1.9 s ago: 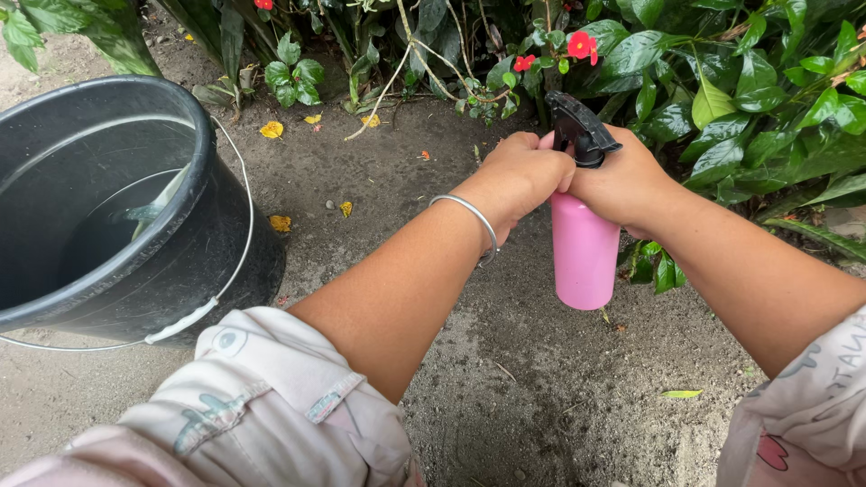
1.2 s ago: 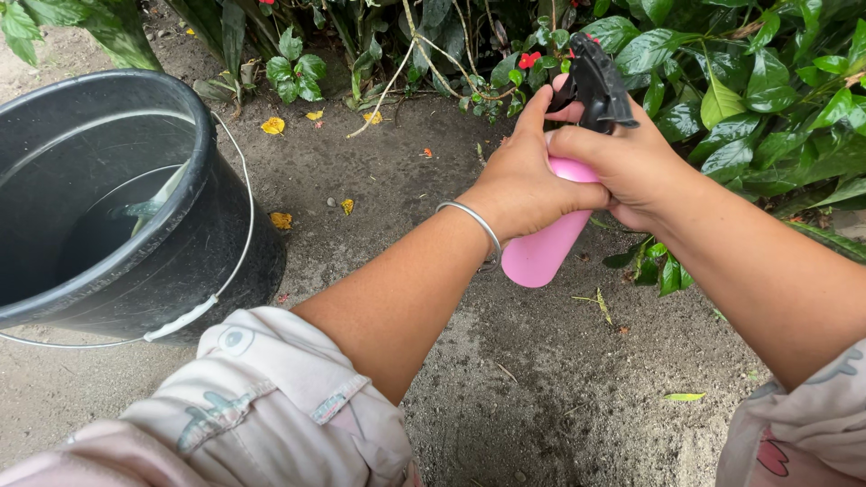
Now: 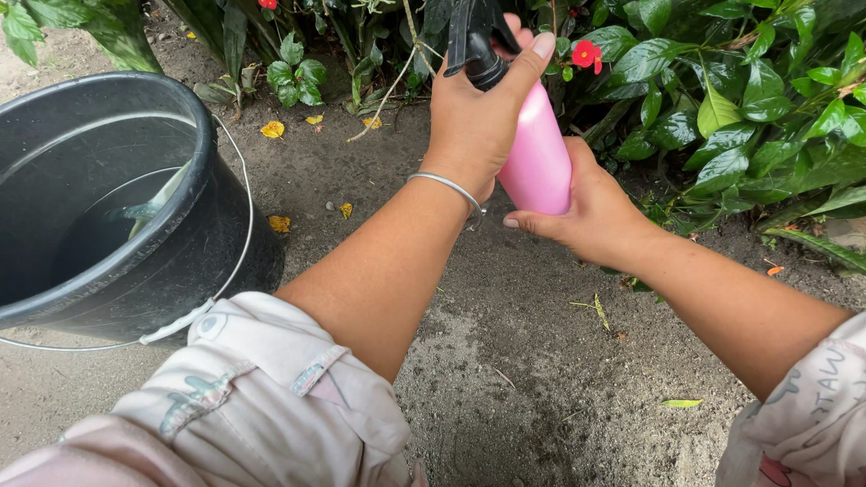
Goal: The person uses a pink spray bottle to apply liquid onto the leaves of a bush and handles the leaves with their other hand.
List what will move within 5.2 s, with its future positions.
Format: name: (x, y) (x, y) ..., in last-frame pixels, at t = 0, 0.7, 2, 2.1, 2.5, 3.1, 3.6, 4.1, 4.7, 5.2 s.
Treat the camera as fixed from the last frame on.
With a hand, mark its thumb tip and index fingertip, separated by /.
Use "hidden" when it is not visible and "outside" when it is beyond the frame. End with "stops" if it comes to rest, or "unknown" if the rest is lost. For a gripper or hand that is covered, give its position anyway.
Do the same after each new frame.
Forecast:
pink spray bottle with black trigger: (528, 129) (501, 127) (515, 141) (516, 143) (526, 159) (510, 194) (515, 193) (522, 183) (547, 190) (557, 184)
left hand: (545, 48)/(524, 34) (447, 13)/(469, 32) (516, 30)/(514, 56) (511, 35)/(511, 64) (547, 86)/(520, 54) (533, 106)/(511, 90) (542, 103)/(511, 114) (556, 80)/(524, 78) (596, 95)/(564, 83) (596, 87)/(566, 83)
right hand: (510, 225)/(546, 154) (507, 217)/(536, 138) (499, 240)/(527, 168) (500, 241)/(526, 171) (511, 238)/(532, 175) (572, 206)/(579, 157) (569, 226)/(577, 177) (568, 239)/(575, 196) stops

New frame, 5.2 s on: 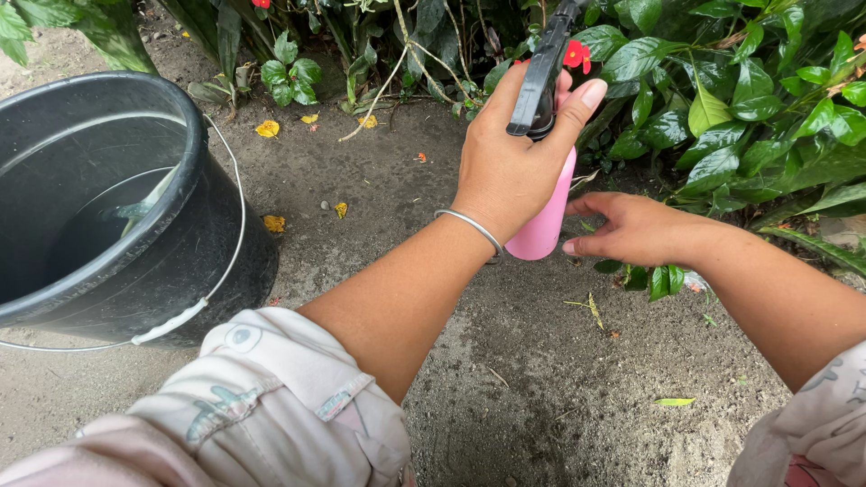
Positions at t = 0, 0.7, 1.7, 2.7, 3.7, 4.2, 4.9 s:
pink spray bottle with black trigger: (555, 193) (531, 159) (503, 159) (514, 105) (531, 237) (543, 240) (606, 232)
left hand: (596, 97)/(565, 92) (539, 49)/(511, 49) (503, 35)/(466, 47) (472, 41)/(507, 58) (408, 123)/(447, 140) (442, 114)/(468, 135) (526, 126)/(542, 140)
right hand: (562, 253)/(567, 209) (561, 254)/(563, 213) (546, 159)/(546, 112) (487, 14)/(494, 2) (498, 183)/(503, 177) (507, 195)/(523, 181) (614, 173)/(620, 170)

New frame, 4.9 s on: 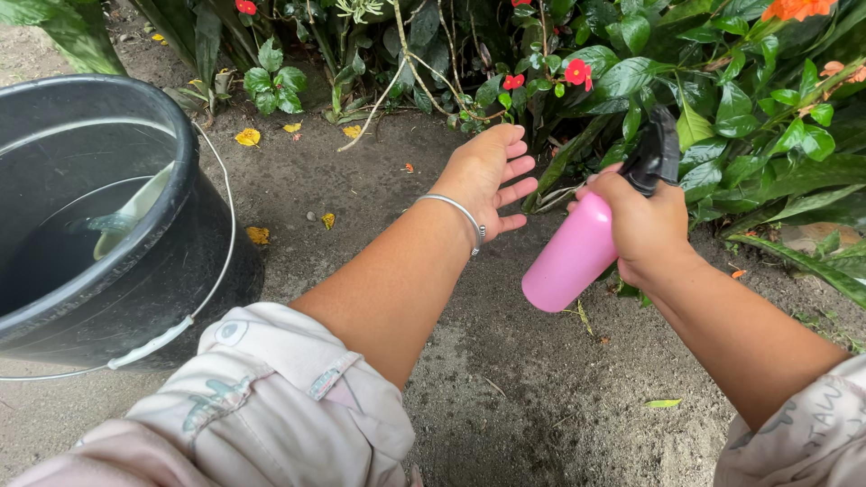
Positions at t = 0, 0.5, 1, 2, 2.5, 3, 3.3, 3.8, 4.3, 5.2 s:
pink spray bottle with black trigger: (586, 233) (579, 195) (597, 199) (588, 222) (593, 214) (582, 232) (577, 228) (554, 206) (524, 162) outside
left hand: (517, 130)/(528, 145) (544, 138)/(545, 154) (565, 158)/(553, 166) (568, 161)/(555, 168) (571, 162)/(557, 169) (567, 159)/(568, 177) (563, 156)/(559, 171) (559, 169)/(556, 150) (570, 181)/(539, 76) outside
right hand: (595, 178)/(600, 176) (583, 138)/(596, 108) (599, 138)/(609, 103) (584, 159)/(586, 126) (596, 151)/(606, 118) (569, 176)/(565, 146) (558, 174)/(558, 143) (552, 147)/(560, 95) (506, 115)/(516, 97) outside

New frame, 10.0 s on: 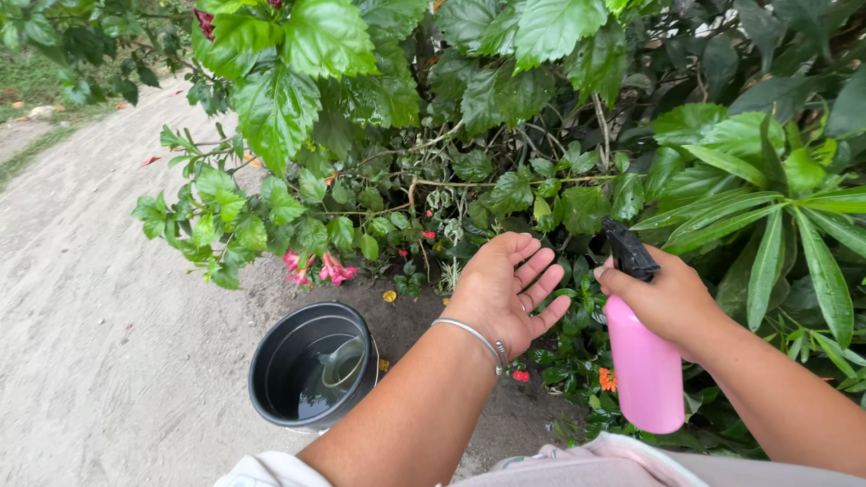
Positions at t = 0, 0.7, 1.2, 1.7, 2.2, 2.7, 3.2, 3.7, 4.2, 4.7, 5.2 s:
pink spray bottle with black trigger: (640, 335) (596, 311) (603, 305) (623, 321) (620, 329) (614, 297) (611, 293) (605, 268) (609, 199) (623, 179) (629, 189)
left hand: (526, 240)/(537, 243) (498, 239)/(512, 243) (508, 234)/(521, 239) (523, 231)/(537, 235) (525, 232)/(540, 236) (534, 235)/(547, 239) (527, 242)/(540, 246) (500, 226)/(522, 232) (476, 193)/(496, 196) (509, 162)/(525, 167) (531, 170)/(546, 174)
right hand: (604, 276)/(606, 274) (561, 266)/(551, 249) (568, 254)/(564, 236) (583, 267)/(580, 256) (585, 274)/(588, 265) (611, 232)/(622, 230) (612, 233)/(625, 220) (573, 213)/(574, 183) (587, 137)/(578, 94) (592, 107)/(578, 79) (599, 122)/(600, 101)

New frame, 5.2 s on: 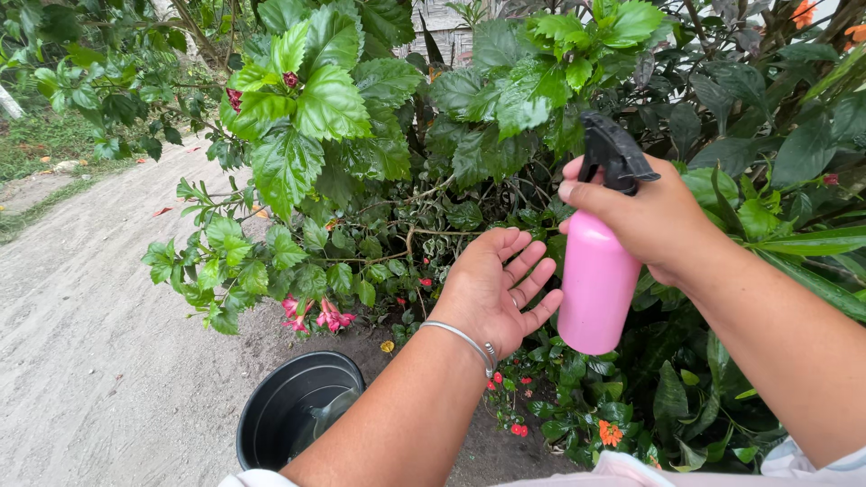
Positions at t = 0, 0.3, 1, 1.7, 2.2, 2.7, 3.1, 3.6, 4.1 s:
pink spray bottle with black trigger: (601, 252) (623, 269) (649, 268) (677, 225) (662, 185) (651, 186) (627, 197) (651, 224) (678, 221)
left hand: (514, 233)/(528, 236) (522, 243)/(536, 246) (532, 256)/(547, 261) (537, 250)/(551, 254) (532, 252)/(546, 255) (519, 248)/(535, 250) (509, 251)/(525, 253) (557, 159)/(557, 154) (631, 73)/(609, 35)
right hand: (570, 194)/(572, 176) (598, 207)/(598, 199) (634, 210)/(626, 182) (667, 161)/(657, 131) (642, 116)/(636, 105) (618, 118)/(611, 106) (592, 128)/(591, 121) (626, 158)/(622, 147) (656, 153)/(646, 136)

